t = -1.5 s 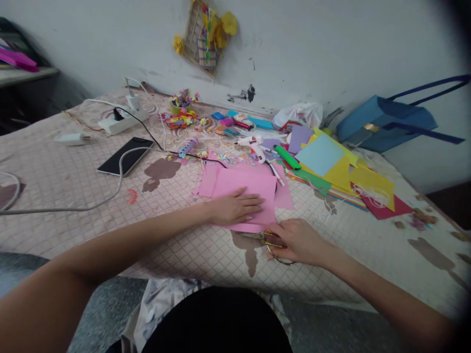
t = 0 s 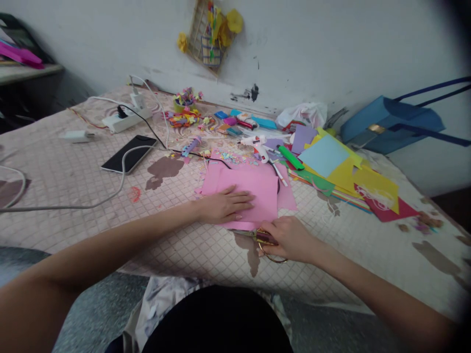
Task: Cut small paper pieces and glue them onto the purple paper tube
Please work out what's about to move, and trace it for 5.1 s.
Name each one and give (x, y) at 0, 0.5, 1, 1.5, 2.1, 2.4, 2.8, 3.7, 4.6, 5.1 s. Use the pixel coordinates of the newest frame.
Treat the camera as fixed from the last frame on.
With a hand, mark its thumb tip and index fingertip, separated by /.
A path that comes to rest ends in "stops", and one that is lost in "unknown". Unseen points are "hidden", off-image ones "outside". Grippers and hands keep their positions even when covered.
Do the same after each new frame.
gold-handled scissors: (256, 235) (257, 235) (252, 234) (249, 233) (250, 233) (244, 232) (244, 231) (240, 230) (239, 230) (235, 229)
right hand: (260, 253)/(265, 234) (260, 252)/(267, 235) (255, 251)/(261, 233) (252, 252)/(257, 233) (253, 251)/(259, 232) (245, 249)/(253, 231) (248, 248)/(254, 230) (245, 243)/(250, 230) (243, 243)/(247, 228) (239, 244)/(244, 227)

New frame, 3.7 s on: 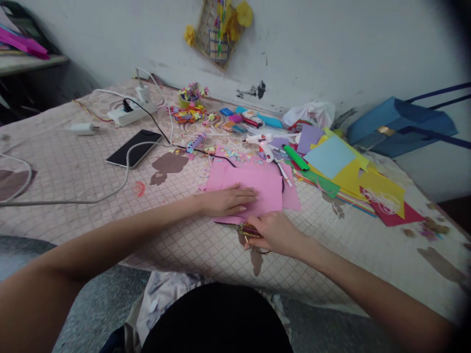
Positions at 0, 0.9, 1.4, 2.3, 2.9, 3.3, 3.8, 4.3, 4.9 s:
gold-handled scissors: (244, 228) (242, 229) (239, 227) (239, 230) (238, 228) (246, 235) (293, 181) (287, 177) (297, 178)
long pink paper strip: hidden hidden hidden hidden hidden (230, 225) (267, 230) stops
right hand: (248, 242)/(253, 228) (246, 241)/(251, 227) (242, 243)/(248, 226) (245, 243)/(250, 229) (242, 243)/(249, 227) (249, 247)/(253, 235) (284, 190)/(288, 191) (279, 186)/(283, 186) (285, 185)/(288, 186)

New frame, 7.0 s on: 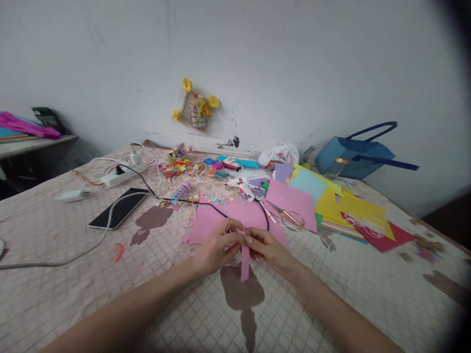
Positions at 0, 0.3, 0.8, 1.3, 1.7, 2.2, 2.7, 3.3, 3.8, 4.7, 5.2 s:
long pink paper strip: (245, 257) (249, 259) (249, 242) (247, 237) (245, 239) (243, 238) (244, 237) (243, 237) (244, 236) (244, 236) (242, 230)
left hand: (241, 243)/(247, 245) (238, 240)/(246, 237) (241, 248)/(248, 244) (249, 246)/(241, 247) (248, 246)/(239, 245) (245, 241)/(240, 238) (246, 241)/(241, 249) (246, 243)/(241, 249) (246, 244)/(240, 250) (243, 237)/(240, 247) (242, 235)/(236, 242)
right hand: (244, 237)/(245, 244) (245, 240)/(249, 240) (255, 225)/(260, 232) (249, 229)/(255, 236) (248, 229)/(253, 237) (245, 232)/(250, 240) (246, 231)/(250, 241) (245, 232)/(249, 242) (244, 232)/(248, 243) (247, 229)/(250, 241) (257, 221)/(253, 231)

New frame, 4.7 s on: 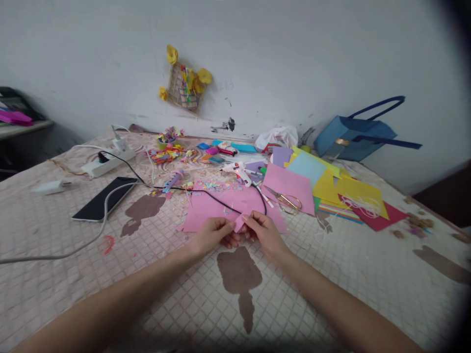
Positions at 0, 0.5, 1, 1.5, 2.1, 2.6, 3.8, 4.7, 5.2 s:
gold-handled scissors: (283, 197) (283, 197) (283, 197) (286, 188) (252, 214) (256, 211) (249, 218) (253, 213) (241, 226)
long pink paper strip: (240, 223) (238, 217) (235, 215) (227, 210) (235, 214) (238, 209) (224, 241) (217, 241) (215, 232)
left hand: (240, 224)/(237, 234) (238, 222)/(233, 230) (235, 219)/(230, 223) (231, 216)/(223, 219) (232, 216)/(231, 215) (231, 217)/(227, 219) (240, 230)/(236, 225) (229, 214)/(226, 221) (219, 204)/(220, 209)
right hand: (243, 216)/(247, 228) (254, 207)/(250, 217) (284, 203)/(292, 204) (282, 197)/(283, 196) (242, 222)/(248, 229) (247, 221)/(253, 227) (240, 231)/(247, 235) (256, 214)/(244, 229) (246, 223)/(236, 248)

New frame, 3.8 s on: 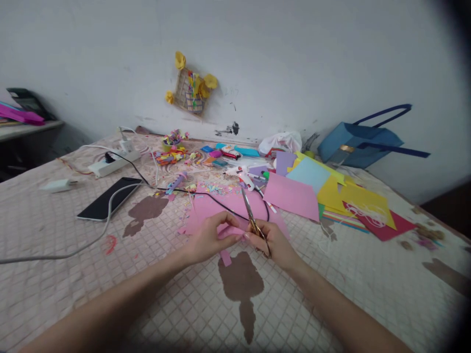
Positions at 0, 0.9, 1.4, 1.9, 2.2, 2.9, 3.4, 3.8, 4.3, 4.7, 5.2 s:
gold-handled scissors: (253, 223) (258, 219) (245, 231) (245, 232) (245, 231) (247, 228) (248, 230) (253, 222) (263, 209) (249, 218) (303, 189)
long pink paper strip: (227, 245) (219, 245) (217, 236) (217, 237) (217, 237) (217, 238) (216, 237) (226, 223) (222, 221) (233, 236) (269, 213)
left hand: (243, 235)/(239, 229) (232, 218)/(229, 225) (222, 207)/(223, 212) (222, 207)/(222, 212) (221, 206)/(221, 212) (227, 212)/(226, 218) (227, 211)/(225, 218) (230, 214)/(229, 221) (225, 209)/(226, 212) (231, 214)/(231, 217) (231, 215)/(229, 222)
right hand: (243, 236)/(250, 240) (259, 219)/(247, 234) (249, 228)/(238, 254) (250, 225)/(242, 253) (252, 225)/(244, 254) (254, 222)/(247, 251) (251, 225)/(252, 250) (239, 232)/(242, 234) (248, 216)/(250, 220) (236, 226)/(242, 234) (294, 193)/(297, 200)

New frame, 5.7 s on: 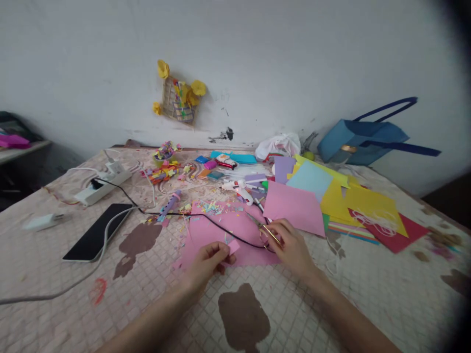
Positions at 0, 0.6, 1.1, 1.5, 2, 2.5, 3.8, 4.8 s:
small pink paper piece: (233, 247) (244, 265) (244, 264) (241, 269) (239, 266) stops
left hand: (231, 247)/(229, 258) (242, 267)/(243, 264) (246, 273)/(243, 270) (246, 274)/(239, 268) (245, 270)/(239, 263) (243, 270)/(239, 271) (244, 272)/(238, 276) (238, 258)/(236, 271)
right hand: (266, 235)/(263, 234) (246, 260)/(251, 266) (246, 257)/(250, 264) (243, 262)/(247, 268) (243, 265)/(248, 270) (244, 262)/(246, 270) (245, 260)/(246, 271) (242, 262)/(247, 269)

